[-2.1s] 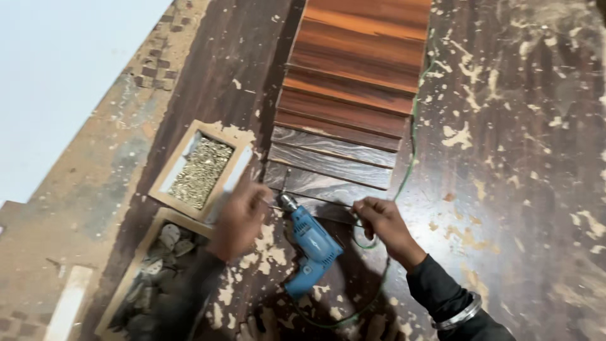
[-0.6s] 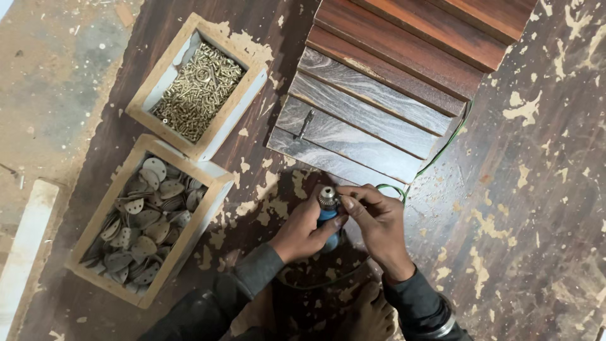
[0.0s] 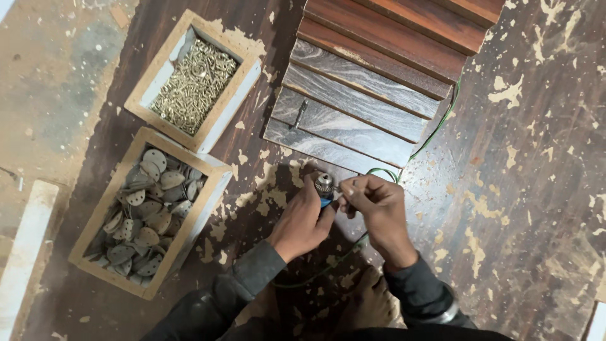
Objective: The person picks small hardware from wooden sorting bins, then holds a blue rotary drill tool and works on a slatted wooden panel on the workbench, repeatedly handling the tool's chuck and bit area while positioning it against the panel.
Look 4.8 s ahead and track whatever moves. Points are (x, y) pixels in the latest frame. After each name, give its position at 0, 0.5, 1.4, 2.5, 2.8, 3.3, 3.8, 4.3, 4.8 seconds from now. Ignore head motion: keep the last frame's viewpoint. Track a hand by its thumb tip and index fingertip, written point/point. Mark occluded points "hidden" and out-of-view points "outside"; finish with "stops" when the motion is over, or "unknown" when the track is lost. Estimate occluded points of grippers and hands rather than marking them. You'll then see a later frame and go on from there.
blue electric drill: (325, 201) (327, 202) (317, 243) (306, 248) (302, 252) (280, 255) (286, 256) (331, 252) (334, 252)
small metal chuck key: (340, 194) (341, 190) (348, 184) (352, 193) hidden hidden hidden hidden hidden
left hand: (331, 208)/(318, 177) (330, 212)/(311, 176) (340, 214)/(318, 177) (335, 222)/(313, 179) (335, 215)/(309, 182) (272, 200)/(277, 199) (280, 204)/(288, 199) (332, 206)/(331, 214) (332, 196)/(329, 215)
right hand: (349, 185)/(346, 190) (349, 181)/(345, 190) (347, 184)/(350, 177) (350, 206)/(364, 173) (364, 187)/(358, 174) (317, 248)/(306, 228) (323, 237)/(332, 219) (359, 256)/(312, 253) (351, 263)/(326, 261)

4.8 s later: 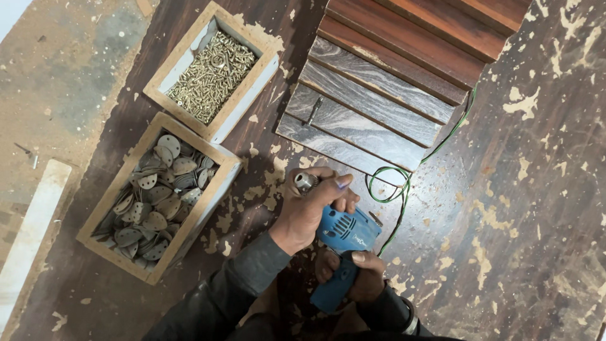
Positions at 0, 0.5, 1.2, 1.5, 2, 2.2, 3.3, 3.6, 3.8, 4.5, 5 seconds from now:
blue electric drill: (343, 237) (347, 235) (347, 248) (333, 240) (288, 226) (291, 223) (320, 240) (322, 241) (321, 242) (320, 245) (322, 252)
small metal chuck key: hidden hidden hidden hidden hidden (328, 229) (350, 212) (350, 211) (349, 212) (349, 208) (352, 199)
left hand: (345, 181)/(340, 201) (350, 183)/(349, 192) (357, 199)/(344, 222) (341, 233)/(348, 204) (295, 200)/(291, 191) (309, 199)/(302, 195) (346, 221)/(332, 208) (345, 218)/(329, 206) (346, 219)/(330, 209) (336, 224)/(319, 203) (335, 228)/(314, 196)
right hand: (358, 255)/(332, 252) (376, 245)/(333, 244) (371, 260)/(331, 256) (359, 249)/(318, 251) (340, 238)/(340, 214) (331, 239)/(329, 224) (351, 205)/(361, 200) (356, 204)/(357, 212) (356, 203)/(357, 212) (350, 207)/(361, 213) (358, 195)/(383, 184)

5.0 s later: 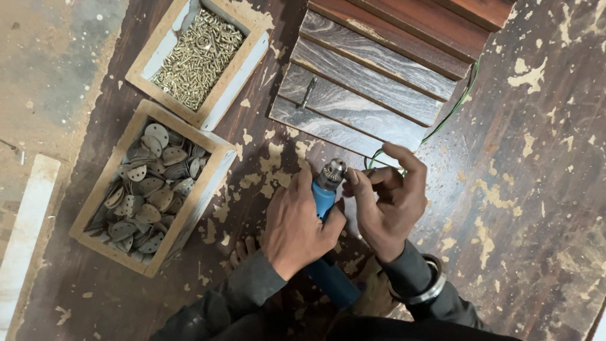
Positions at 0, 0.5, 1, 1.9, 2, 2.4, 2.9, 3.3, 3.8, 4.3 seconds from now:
blue electric drill: (322, 232) (326, 234) (327, 245) (325, 259) stops
small metal chuck key: (350, 177) (357, 179) (361, 177) (364, 201) (374, 203) (355, 193) (350, 195) (345, 196) (354, 192) (361, 197)
left hand: (335, 207)/(312, 176) (342, 211)/(314, 171) (342, 219)/(335, 187) (336, 217)/(355, 202) (319, 211)/(337, 194) (322, 212)/(340, 204) (320, 210)/(339, 199) (319, 210)/(333, 191) (322, 208)/(332, 188) (327, 210)/(346, 204)
right hand: (357, 173)/(383, 160) (364, 175)/(367, 178) (364, 173)/(368, 172) (378, 198)/(378, 202) (393, 193)/(391, 196) (358, 210)/(354, 198) (358, 215)/(351, 198) (353, 214)/(348, 197) (366, 199)/(363, 191) (369, 202)/(362, 194)

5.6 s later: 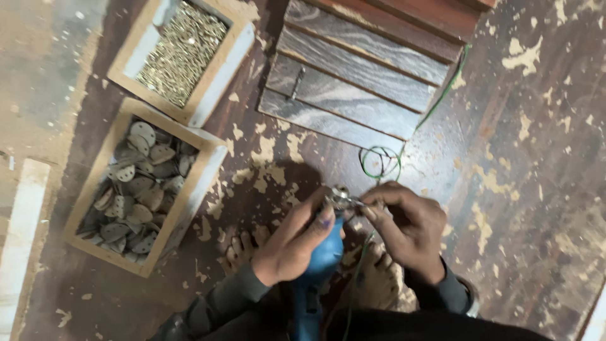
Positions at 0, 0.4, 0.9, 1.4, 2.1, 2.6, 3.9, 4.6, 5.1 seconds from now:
blue electric drill: (320, 260) (320, 259) (318, 259) (319, 260) (322, 259) (340, 267) (325, 270) (323, 261) (326, 263)
small metal chuck key: (360, 202) (360, 199) (359, 197) (357, 198) (363, 203) (376, 213) (357, 205) (365, 158) (367, 207)
left hand: (331, 211)/(352, 196) (332, 210)/(350, 208) (330, 208)/(350, 210) (325, 207)/(349, 191) (328, 210)/(354, 203) (351, 212)/(367, 205) (331, 216)/(350, 200) (331, 213)/(354, 212) (332, 210)/(344, 189)
right hand: (367, 203)/(367, 194) (363, 201)/(365, 195) (365, 201)/(364, 193) (363, 201)/(364, 196) (383, 205)/(371, 193) (426, 185)/(380, 121) (350, 201)/(369, 203) (371, 151)/(374, 175) (385, 171)/(377, 205)

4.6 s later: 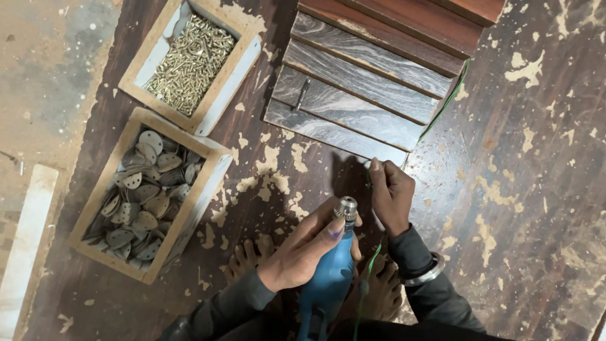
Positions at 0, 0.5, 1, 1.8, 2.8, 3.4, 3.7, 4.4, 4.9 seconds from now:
small metal chuck key: (370, 168) (373, 217) (366, 214) (359, 220) (359, 223) (361, 222) (361, 221) (363, 225) (359, 221)
left hand: (337, 223)/(359, 221) (337, 219)/(350, 198) (337, 224)/(362, 219) (344, 230)/(344, 219) (337, 228)/(356, 221) (333, 227)/(354, 216) (331, 227)/(347, 236) (341, 227)/(358, 211) (335, 220)/(354, 230)
right hand: (377, 161)/(379, 185) (391, 181)/(383, 215) (380, 184)/(372, 216) (373, 192)/(370, 217) (370, 190)/(369, 221) (374, 193)/(370, 219) (370, 190)/(373, 219) (375, 197)/(372, 222) (377, 190)/(370, 217)

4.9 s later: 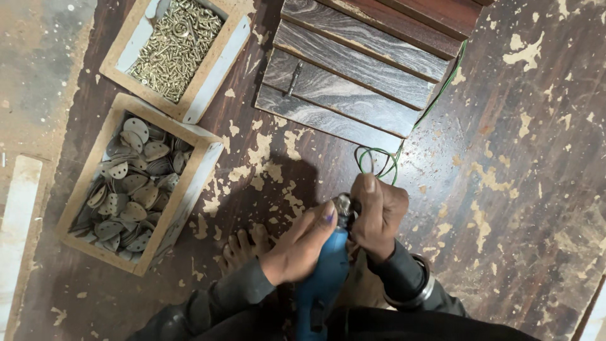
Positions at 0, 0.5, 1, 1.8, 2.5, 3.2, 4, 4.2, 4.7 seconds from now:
blue electric drill: (324, 268) (328, 274) (328, 273) (331, 281) (329, 280) (327, 280) (322, 269) stops
small metal chuck key: (355, 208) (365, 216) hidden hidden hidden hidden (354, 222) (354, 218) (372, 223)
left hand: (330, 207)/(350, 218) (334, 218)/(357, 220) (335, 208)/(354, 215) (338, 220)/(363, 234) (334, 217)/(341, 202) (325, 235)/(346, 219) (341, 224)/(330, 193) (342, 230)/(343, 207) (348, 255)/(350, 222)
right hand: (373, 176)/(366, 204) (372, 183)/(372, 209) (363, 200)/(374, 215) (379, 203)/(382, 217) (375, 197)/(383, 218) (385, 234)/(392, 237) (369, 197)/(363, 216) (359, 198)/(355, 197) (340, 233)/(342, 217)

